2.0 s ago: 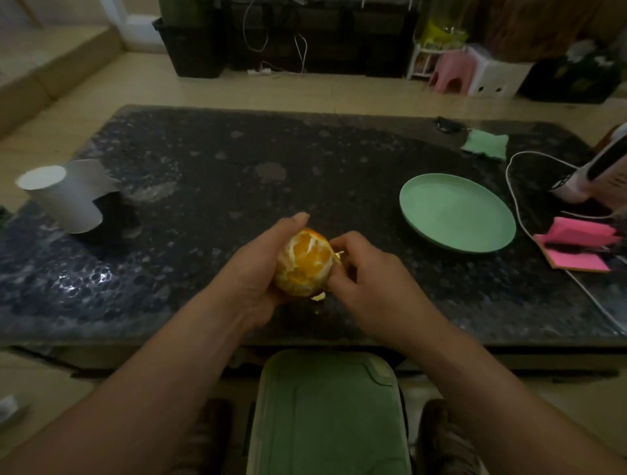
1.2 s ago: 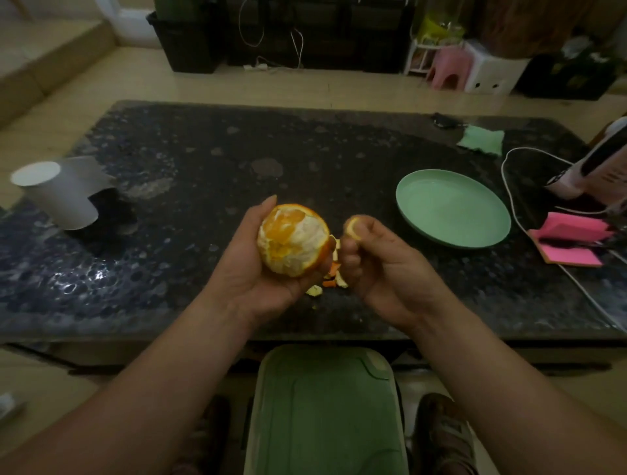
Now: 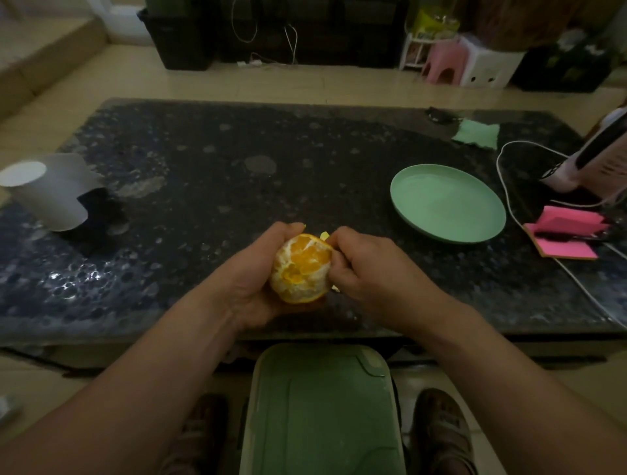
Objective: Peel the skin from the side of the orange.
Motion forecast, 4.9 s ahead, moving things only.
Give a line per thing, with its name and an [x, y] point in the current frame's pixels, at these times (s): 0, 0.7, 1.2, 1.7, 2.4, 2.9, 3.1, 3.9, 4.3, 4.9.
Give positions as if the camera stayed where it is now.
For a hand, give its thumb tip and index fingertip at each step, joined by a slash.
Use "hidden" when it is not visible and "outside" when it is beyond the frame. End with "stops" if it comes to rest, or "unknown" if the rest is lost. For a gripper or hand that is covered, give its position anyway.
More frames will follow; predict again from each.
partly peeled orange: [302, 268] [301, 268] [296, 263] [283, 249] [301, 254] [304, 254] [305, 258] [302, 255] [283, 240] [285, 249]
left hand: [306, 229]/[319, 250] [302, 227]/[317, 249] [292, 226]/[315, 246] [262, 216]/[292, 229] [299, 214]/[316, 236] [299, 215]/[311, 229] [305, 212]/[315, 235] [300, 213]/[317, 230] [269, 203]/[303, 219] [267, 217]/[296, 231]
right hand: [328, 259]/[333, 265] [338, 250]/[327, 259] [334, 246]/[319, 251] [338, 244]/[335, 242] [330, 252]/[316, 237] [334, 247]/[316, 244] [327, 253]/[318, 252] [333, 250]/[322, 247] [344, 239]/[333, 227] [321, 244]/[317, 255]

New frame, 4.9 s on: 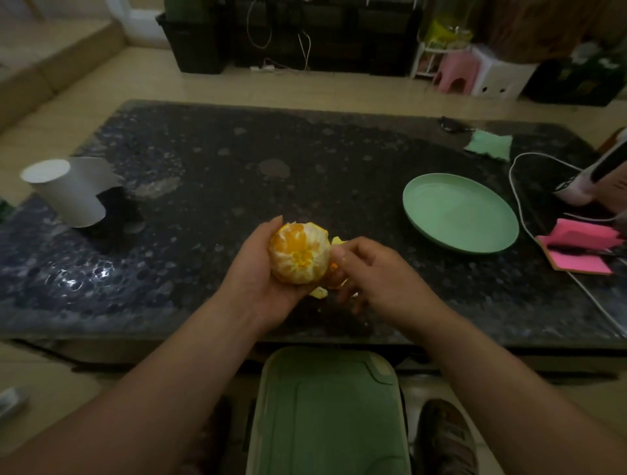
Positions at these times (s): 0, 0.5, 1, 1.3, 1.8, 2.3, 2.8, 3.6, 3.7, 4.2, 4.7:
partly peeled orange: [299, 253] [312, 257] [311, 256] [312, 257] [301, 252] [288, 249] [299, 253] [314, 258] [311, 257] [305, 251] [294, 253]
left hand: [283, 221]/[310, 235] [304, 218]/[323, 238] [301, 220]/[320, 234] [300, 220]/[317, 232] [293, 225]/[324, 234] [265, 212]/[302, 224] [288, 217]/[314, 231] [297, 213]/[332, 232] [297, 216]/[330, 234] [295, 222]/[332, 240] [282, 225]/[317, 238]
right hand: [336, 249]/[331, 259] [336, 272]/[337, 265] [338, 257]/[332, 255] [343, 260]/[339, 255] [355, 250]/[344, 234] [340, 246]/[340, 257] [334, 263]/[326, 261] [340, 264]/[337, 269] [344, 265]/[337, 269] [355, 261]/[352, 259] [362, 265]/[344, 256]

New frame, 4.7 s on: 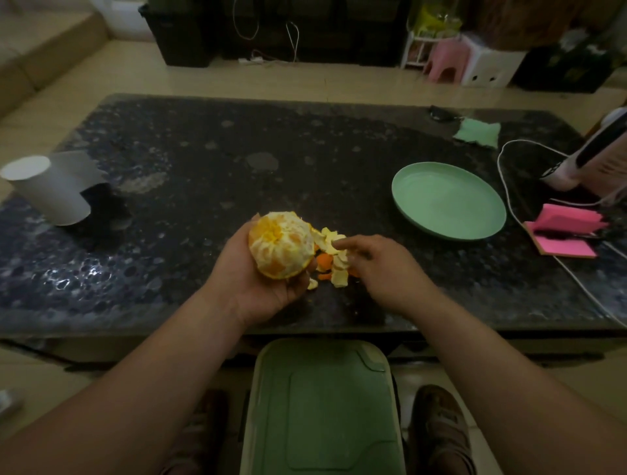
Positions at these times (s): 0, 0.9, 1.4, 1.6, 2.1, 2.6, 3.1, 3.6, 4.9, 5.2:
partly peeled orange: [282, 245] [299, 235] [307, 243] [308, 245] [307, 240] [316, 243] [309, 240] [307, 238] [307, 242] [309, 243]
left hand: [269, 217]/[305, 229] [302, 211]/[316, 220] [320, 234]/[316, 225] [321, 238]/[317, 227] [325, 225]/[315, 222] [344, 236]/[318, 222] [329, 230]/[315, 219] [312, 224]/[328, 226] [316, 231]/[314, 220] [322, 237]/[322, 224]
right hand: [351, 255]/[334, 246] [359, 224]/[364, 240] [356, 245]/[344, 246] [347, 241]/[343, 247] [341, 229]/[334, 247] [340, 237]/[334, 244] [344, 235]/[329, 242] [350, 233]/[331, 230] [350, 224]/[339, 241] [340, 217]/[339, 248]

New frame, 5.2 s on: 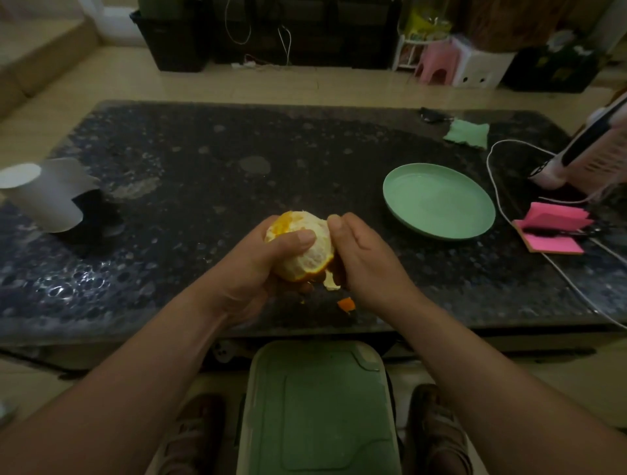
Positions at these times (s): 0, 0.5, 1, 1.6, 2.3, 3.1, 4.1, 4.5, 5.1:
partly peeled orange: [300, 245] [288, 234] [299, 241] [296, 230] [291, 227] [266, 224] [293, 243] stops
left hand: [312, 238]/[313, 225] [291, 223]/[309, 224] [302, 244]/[301, 224] [319, 249]/[294, 213] [310, 232]/[291, 207] [278, 205]/[278, 210] [314, 218]/[299, 227] [317, 223]/[298, 229] [313, 223]/[291, 223]
right hand: [330, 219]/[330, 249] [356, 217]/[345, 234] [332, 220]/[322, 245] [330, 227]/[323, 259] [325, 233]/[318, 260] [330, 232]/[329, 251] [316, 245]/[313, 247] [321, 245]/[321, 253] [316, 243]/[311, 242]

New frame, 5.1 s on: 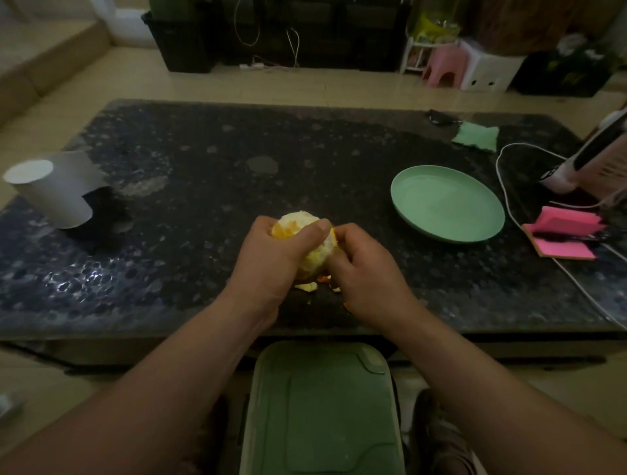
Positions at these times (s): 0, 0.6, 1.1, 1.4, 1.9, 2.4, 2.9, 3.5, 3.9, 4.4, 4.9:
partly peeled orange: [303, 244] [298, 238] [277, 229] [293, 243] [304, 247] [308, 252] [294, 242] [304, 245] [306, 244] [293, 239] [297, 243]
left hand: [322, 224]/[299, 223] [319, 208]/[304, 220] [271, 193]/[287, 210] [307, 214]/[306, 229] [324, 220]/[317, 231] [328, 231]/[314, 235] [300, 210]/[310, 227] [326, 223]/[318, 228] [328, 226]/[316, 229] [289, 205]/[313, 222] [299, 206]/[309, 224]
right hand: [324, 243]/[319, 242] [332, 244]/[319, 239] [348, 232]/[333, 243] [344, 261]/[337, 242] [337, 241]/[331, 266] [334, 258]/[334, 282] [353, 258]/[332, 243] [335, 239]/[327, 269] [338, 248]/[332, 277] [341, 235]/[325, 254] [339, 253]/[332, 232]

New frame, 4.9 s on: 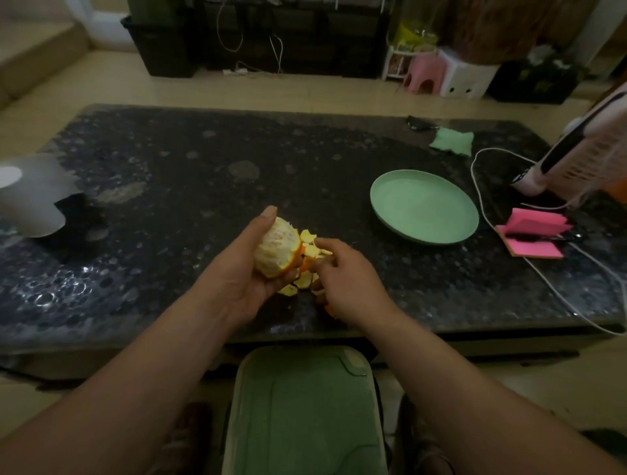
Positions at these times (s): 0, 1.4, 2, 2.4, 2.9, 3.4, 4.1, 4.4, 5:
partly peeled orange: [275, 248] [281, 253] [289, 255] [282, 249] [261, 240] [279, 250] [280, 246] [280, 249] [280, 240]
left hand: [276, 211]/[288, 229] [301, 218]/[293, 235] [305, 229]/[298, 239] [291, 214]/[300, 233] [245, 198]/[275, 224] [282, 209]/[295, 231] [292, 213]/[299, 232] [292, 216]/[289, 230] [277, 201]/[292, 221]
right hand: [318, 257]/[311, 237] [311, 249]/[307, 273] [315, 265]/[313, 284] [312, 252]/[315, 275] [324, 255]/[310, 249] [303, 233]/[297, 261] [311, 243]/[303, 270] [309, 261]/[300, 276] [313, 252]/[305, 271]

